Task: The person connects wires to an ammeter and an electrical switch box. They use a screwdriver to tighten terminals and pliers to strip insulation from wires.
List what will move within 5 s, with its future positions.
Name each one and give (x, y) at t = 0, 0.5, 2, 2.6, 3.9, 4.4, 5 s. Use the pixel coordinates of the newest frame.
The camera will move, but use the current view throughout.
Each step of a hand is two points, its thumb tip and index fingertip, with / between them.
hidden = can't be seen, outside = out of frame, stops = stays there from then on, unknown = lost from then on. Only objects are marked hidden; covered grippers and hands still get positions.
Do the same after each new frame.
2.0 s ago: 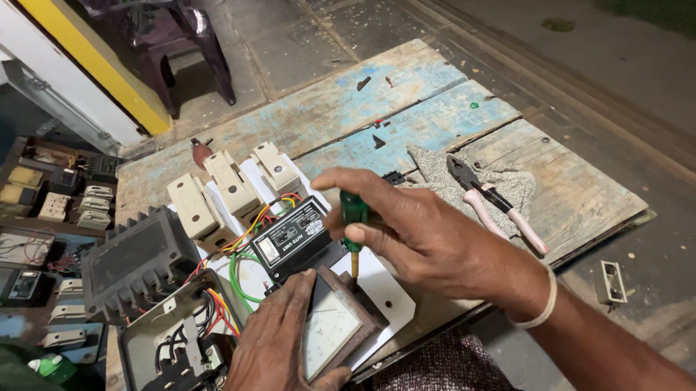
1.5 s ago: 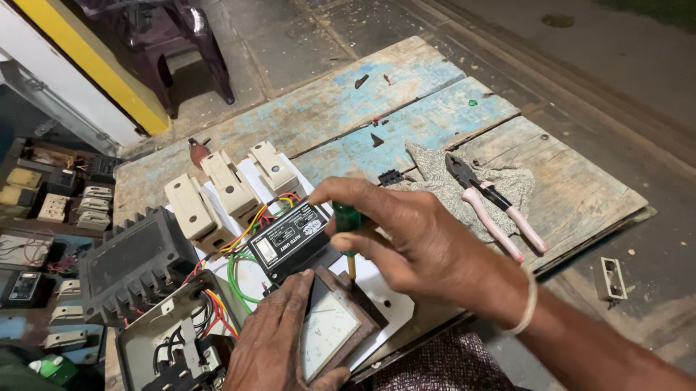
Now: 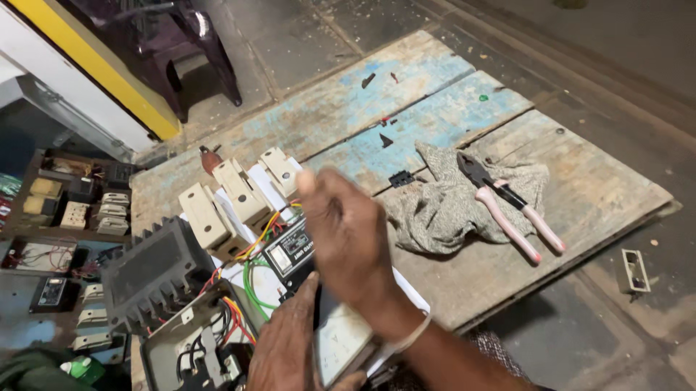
green-handled screwdriver: (371, 271) (371, 279) (471, 262) (467, 262) (465, 269) (465, 272) (453, 280)
left hand: (361, 374)/(307, 278) (362, 377)/(311, 272) (354, 390)/(309, 276) stops
right hand: (305, 184)/(313, 225) (383, 176)/(371, 223) (528, 180)/(503, 222) (527, 176)/(503, 217) (533, 189)/(500, 219) (530, 194)/(498, 222) (502, 206)/(472, 248)

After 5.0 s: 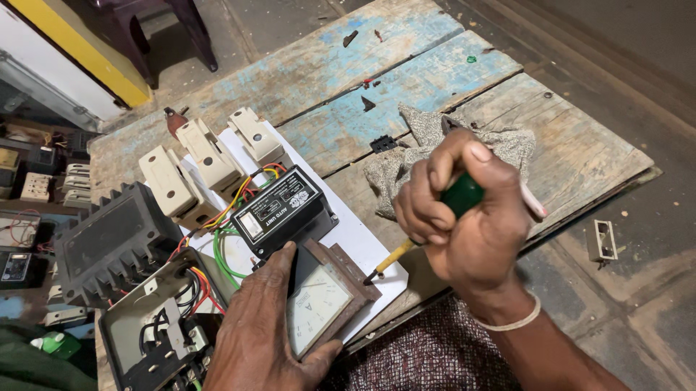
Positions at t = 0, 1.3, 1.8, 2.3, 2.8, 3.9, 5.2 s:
green-handled screwdriver: (427, 227) hidden hidden hidden hidden (434, 165) (394, 195)
grey cloth rag: (430, 161) (430, 161) (430, 161) (430, 161) (430, 161) (430, 161) (389, 176)
left hand: (335, 348)/(283, 243) (333, 345)/(284, 243) (328, 346)/(281, 236) (329, 345)/(281, 236) (329, 346)/(283, 235) (326, 352)/(284, 262) (399, 278)/(337, 213)
right hand: (480, 147)/(447, 193) (275, 201)/(296, 239) (313, 179)/(320, 221) (280, 194)/(297, 236) (287, 200)/(314, 239) (365, 183)/(370, 151) (404, 49)/(377, 47)

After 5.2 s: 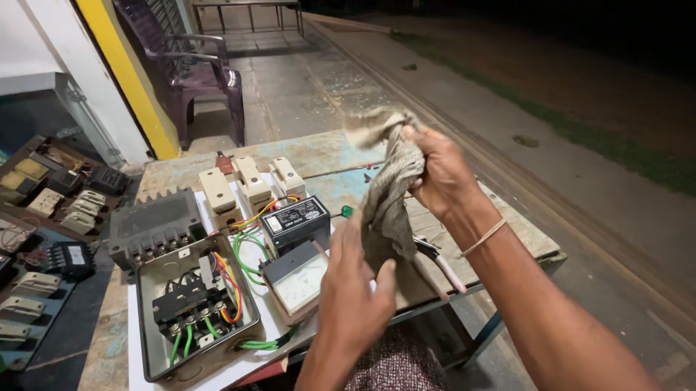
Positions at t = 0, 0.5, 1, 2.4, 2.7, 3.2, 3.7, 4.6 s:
grey cloth rag: (391, 179) (415, 157) (415, 221) (351, 351) (322, 333) (321, 356) (284, 364) (271, 315)
left hand: (384, 266)/(352, 211) (365, 186)/(378, 181) (343, 237)/(341, 218) (280, 306)/(279, 280) (284, 383)/(283, 351) (275, 375)/(237, 348) (252, 376)/(236, 342) (257, 375)/(239, 337)
right hand: (408, 126)/(394, 123) (441, 85)/(425, 87) (404, 236)/(396, 234) (373, 351)/(353, 323) (330, 365)/(334, 334) (349, 374)/(326, 340) (314, 389)/(304, 351) (303, 333)/(287, 315)

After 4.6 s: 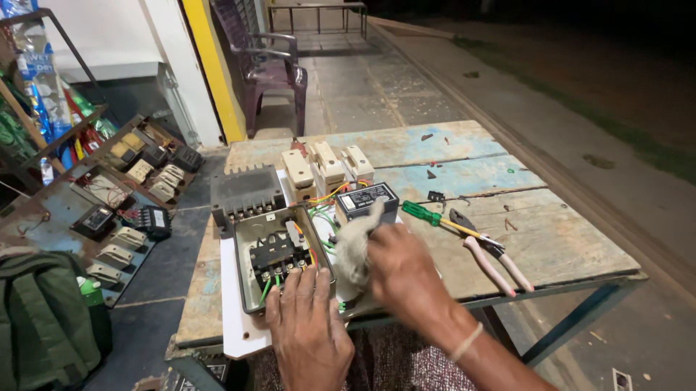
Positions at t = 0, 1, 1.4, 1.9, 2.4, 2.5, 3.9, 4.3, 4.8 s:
grey cloth rag: (355, 250) (375, 164) (364, 154) (372, 186) (371, 188) (371, 196) (369, 253) (377, 236) (335, 271)
white panel board with ammeter, fuses and switch box: (315, 230) (315, 214) (317, 206) (308, 233) (301, 236) (299, 240) (278, 245) (278, 254) (278, 254)
left hand: (335, 302)/(322, 268) (270, 273)/(242, 259) (253, 269)/(235, 253) (201, 290)/(202, 282) (142, 283)/(157, 281) (150, 281)/(157, 275) (180, 247)/(168, 233) (199, 275)/(208, 285) (269, 295)/(271, 297)
right hand: (376, 272)/(365, 255) (396, 164)/(390, 161) (374, 167)/(361, 164) (374, 201)/(363, 187) (368, 198)/(361, 183) (366, 209)/(362, 195) (371, 267)/(369, 256) (374, 249)/(384, 242) (333, 291)/(341, 269)

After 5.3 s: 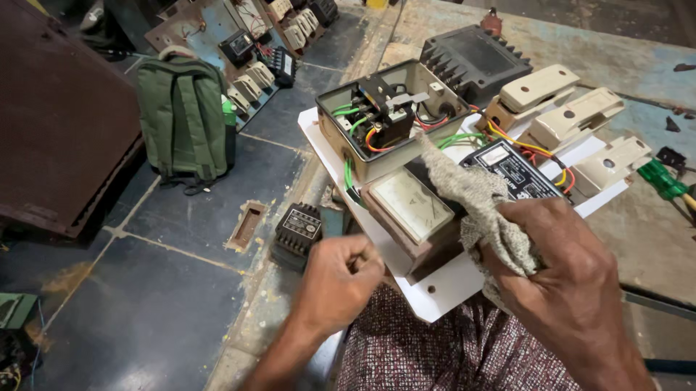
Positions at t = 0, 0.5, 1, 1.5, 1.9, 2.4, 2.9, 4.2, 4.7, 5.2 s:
grey cloth rag: (484, 212) (454, 220) (470, 230) (623, 133) (589, 120) (557, 115) (582, 144) outside outside (686, 245)
white panel board with ammeter, fuses and switch box: (451, 152) (451, 152) (451, 152) (430, 140) (419, 142) (400, 156) (403, 139) (445, 141) stops
red sandpaper piece: hidden hidden (320, 282) (386, 187) (342, 184) (318, 195) (292, 128) outside outside outside
left hand: (380, 263)/(381, 274) (443, 275)/(445, 256) (308, 283)/(326, 264) (377, 189)/(369, 168) (332, 188)/(327, 170) (287, 164)/(292, 156) (287, 127)/(290, 117) outside outside outside
right hand: (483, 252)/(494, 216) (467, 267)/(477, 227) (480, 261)/(484, 222) (636, 132)/(653, 112) (597, 98)/(566, 105) (579, 107)/(557, 112) (598, 147)/(575, 150) (694, 244)/outside outside outside

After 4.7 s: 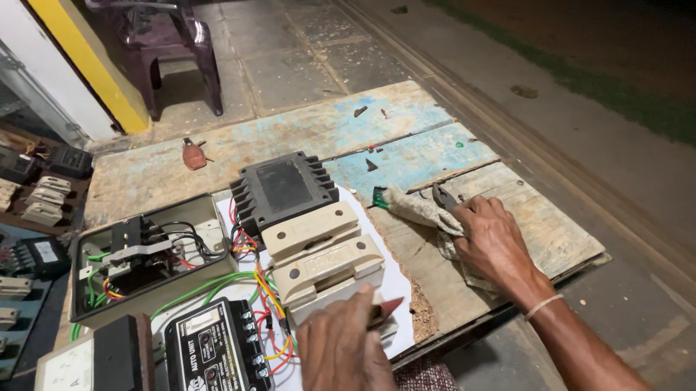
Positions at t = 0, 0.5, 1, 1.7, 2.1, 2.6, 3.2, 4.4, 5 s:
grey cloth rag: (446, 230) (434, 278) (451, 276) (412, 337) (335, 351) (286, 337) (429, 307) (477, 320) (434, 365)
red sandpaper piece: (386, 311) (387, 308) (387, 314) outside outside outside hidden hidden hidden
pink-handled pliers: (457, 210) (465, 229) stops
left hand: (373, 317)/(360, 284) (374, 317)/(365, 282) (371, 317)/(361, 281) outside outside outside (313, 379)/(340, 346) (363, 374)/(366, 284) (360, 370)/(364, 288)
right hand: (463, 240)/(454, 208) (445, 283)/(444, 265) (461, 245)/(469, 230) (433, 290)/(430, 260) (358, 344)/(366, 301) (329, 373)/(323, 329) (459, 292)/(457, 251) (499, 296)/(513, 285) (463, 294)/(471, 250)

